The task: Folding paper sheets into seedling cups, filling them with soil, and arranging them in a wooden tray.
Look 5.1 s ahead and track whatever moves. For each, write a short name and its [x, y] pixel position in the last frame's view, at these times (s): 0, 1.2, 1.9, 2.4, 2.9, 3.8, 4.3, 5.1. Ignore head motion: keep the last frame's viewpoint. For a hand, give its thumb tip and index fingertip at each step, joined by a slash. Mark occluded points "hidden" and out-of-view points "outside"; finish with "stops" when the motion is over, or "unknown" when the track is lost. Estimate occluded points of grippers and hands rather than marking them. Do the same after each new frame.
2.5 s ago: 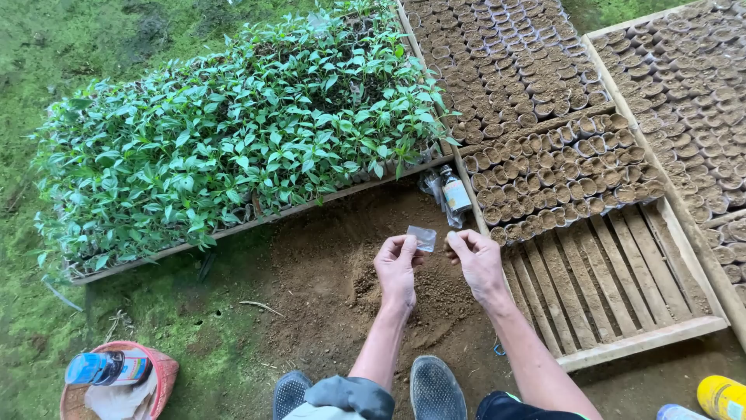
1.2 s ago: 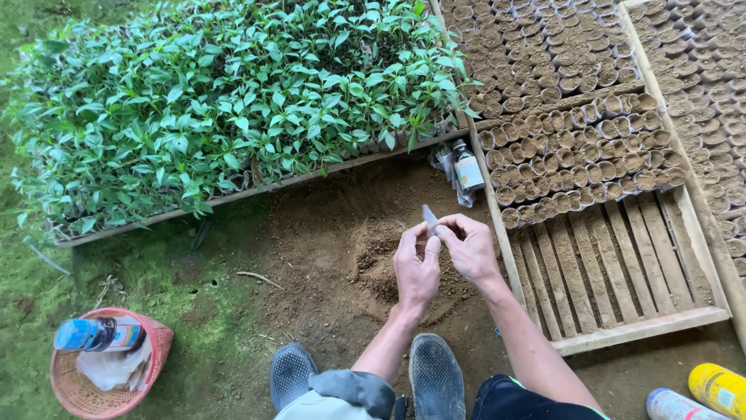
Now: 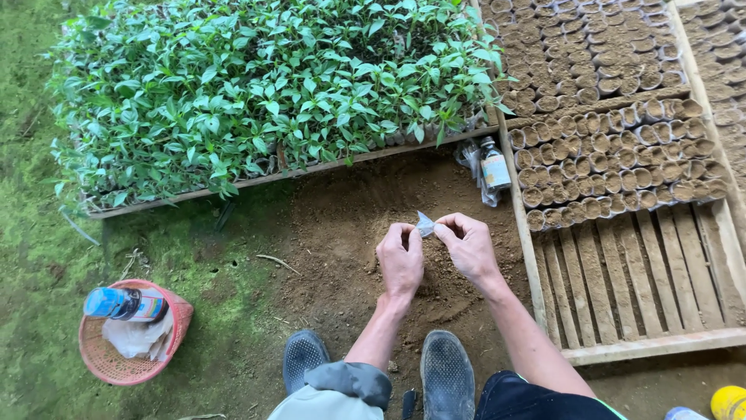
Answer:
small translucent seedling sleeve: [424, 225] [385, 223] [434, 209] [447, 218] [445, 213] [449, 222] [444, 219] [416, 196]
left hand: [417, 233]/[418, 233] [379, 226]/[381, 231] [433, 219]/[434, 222] [452, 227]/[453, 230] [446, 223]/[448, 226] [440, 214]/[442, 212] [430, 210]/[433, 212] [399, 192]/[406, 191]
right hand: [434, 227]/[432, 228] [407, 250]/[405, 247] [446, 221]/[448, 210] [451, 213]/[451, 210] [448, 222]/[454, 216] [452, 214]/[451, 212] [459, 221]/[457, 213] [412, 177]/[406, 171]

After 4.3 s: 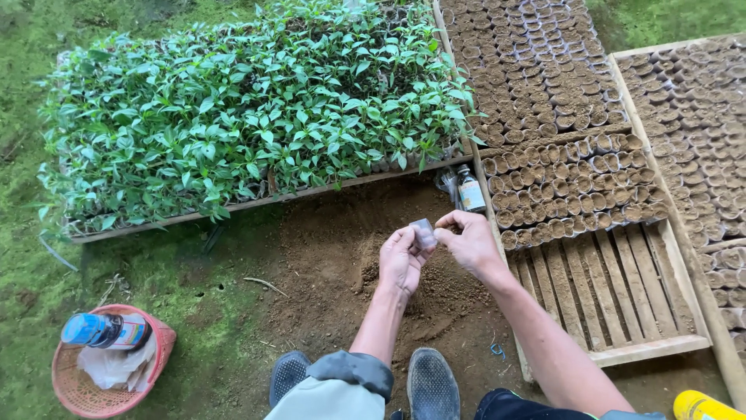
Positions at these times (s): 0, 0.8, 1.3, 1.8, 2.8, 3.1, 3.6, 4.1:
small translucent seedling sleeve: [423, 234] [397, 214] [367, 217] [372, 215] [396, 206] [387, 210] [385, 220] [383, 221]
left hand: [410, 227]/[413, 229] [382, 211]/[388, 210] [358, 210]/[363, 213] [364, 209]/[368, 212] [391, 214]/[391, 210] [381, 212]/[386, 215] [378, 219]/[379, 224] [379, 224]/[381, 228]
right hand: [438, 235]/[435, 229] [396, 194]/[391, 190] [376, 220]/[375, 212] [380, 218]/[379, 215] [392, 218]/[389, 217] [390, 219]/[388, 218] [399, 220]/[399, 216] [394, 226]/[393, 216]

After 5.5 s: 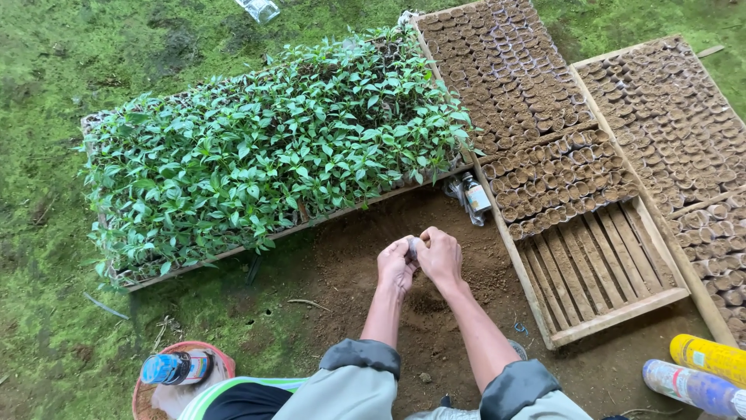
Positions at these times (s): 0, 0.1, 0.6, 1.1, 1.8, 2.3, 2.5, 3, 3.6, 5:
small translucent seedling sleeve: [413, 247] [413, 246] [400, 245] [400, 243] [404, 237] [401, 236] [396, 236] [400, 235] [397, 235] [390, 235]
left hand: [406, 241]/[409, 236] [405, 240]/[409, 236] [390, 241]/[398, 236] [391, 236]/[398, 230] [394, 231]/[400, 223] [388, 233]/[397, 227] [385, 234]/[395, 229] [385, 230]/[398, 226] [384, 226]/[394, 223] [374, 228]/[387, 223]
right hand: [419, 244]/[419, 243] [415, 240]/[418, 241] [416, 284]/[426, 268] [420, 249]/[418, 240] [415, 232]/[407, 225] [426, 244]/[426, 239] [414, 295]/[428, 274] [415, 244]/[413, 234] [404, 230]/[396, 224] [403, 236]/[402, 227]

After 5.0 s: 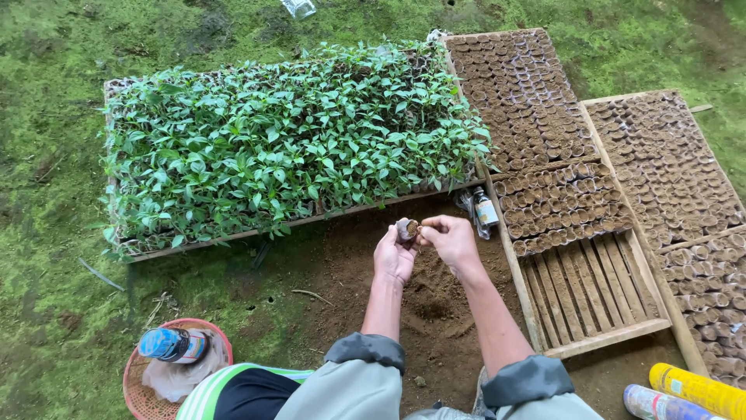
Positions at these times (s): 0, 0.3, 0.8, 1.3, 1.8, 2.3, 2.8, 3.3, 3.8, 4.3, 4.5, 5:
small translucent seedling sleeve: [407, 230] [407, 229] [407, 228] [403, 231] [408, 233] [411, 231] [415, 231] [460, 241] [540, 263] [542, 260] [541, 258] [535, 254]
left hand: [390, 222]/[403, 219] [393, 223]/[403, 219] [399, 227]/[406, 218] [388, 228]/[396, 217] [393, 227]/[400, 217] [395, 225]/[402, 215] [402, 226]/[408, 217] [451, 232]/[457, 225] [530, 254]/[529, 249] [534, 259]/[529, 250] [533, 259]/[526, 251] [521, 254]/[515, 247]
right hand: [423, 231]/[422, 223] [422, 226]/[411, 217] [408, 228]/[415, 220] [417, 289]/[429, 268] [423, 240]/[425, 234] [426, 221]/[425, 214] [417, 228]/[425, 223] [469, 234]/[473, 233] [556, 258]/[556, 254] [550, 255]/[547, 252] [549, 255]/[546, 251] [562, 259]/[562, 257]

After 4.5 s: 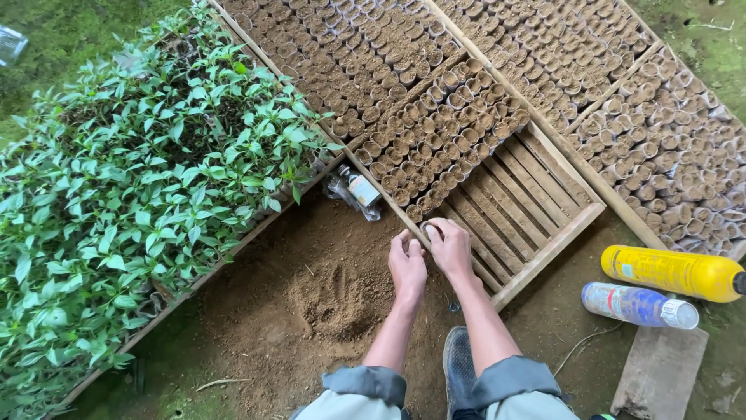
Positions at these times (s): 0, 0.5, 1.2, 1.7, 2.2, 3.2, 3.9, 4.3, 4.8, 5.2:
small translucent seedling sleeve: hidden hidden hidden hidden [357, 220] [294, 287] [295, 289] [294, 283] [284, 294] [283, 287]
left hand: [413, 244]/[407, 233] [391, 254]/[387, 243] [273, 297]/[271, 303] [261, 315]/[260, 311] [279, 310]/[278, 305] [291, 293]/[291, 291] [291, 294]/[291, 289] [287, 291]/[288, 292] [282, 291]/[285, 294] [284, 298]/[283, 294]
right hand: [430, 228]/[427, 224] [443, 229]/[445, 224] [357, 243]/[357, 239] [371, 216]/[371, 214] [365, 221]/[365, 217] [307, 277]/[307, 274] [298, 286]/[295, 284] [291, 287]/[298, 284] [289, 292]/[289, 291] [289, 291]/[288, 288]

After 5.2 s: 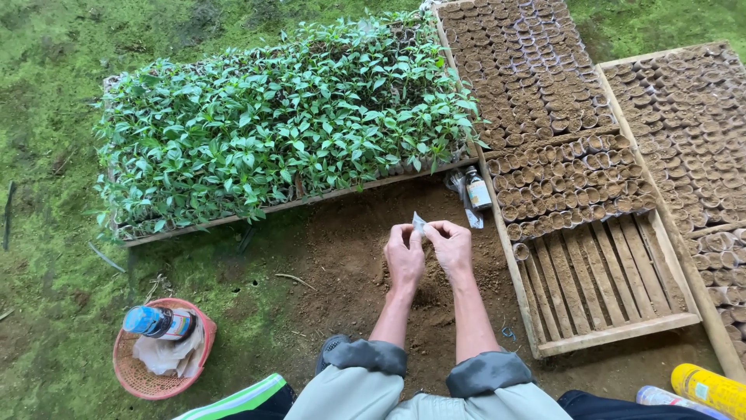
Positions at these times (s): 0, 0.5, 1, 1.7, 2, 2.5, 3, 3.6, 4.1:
small translucent seedling sleeve: [420, 224] [421, 223] [421, 223] [412, 230] [409, 234] [383, 234] [381, 235] [396, 232] [404, 234]
left hand: [417, 233]/[417, 230] [419, 232]/[420, 234] [420, 229]/[414, 229] [408, 235]/[410, 236] [401, 239]/[402, 241] [376, 238]/[377, 241] [373, 237]/[374, 240] [396, 238]/[393, 240] [400, 235]/[400, 239]
right hand: [423, 230]/[423, 227] [422, 231]/[423, 228] [424, 229]/[424, 228] [415, 235]/[413, 235] [412, 235]/[412, 235] [397, 246]/[407, 232] [400, 263]/[399, 259] [410, 233]/[408, 225] [416, 230]/[412, 224]

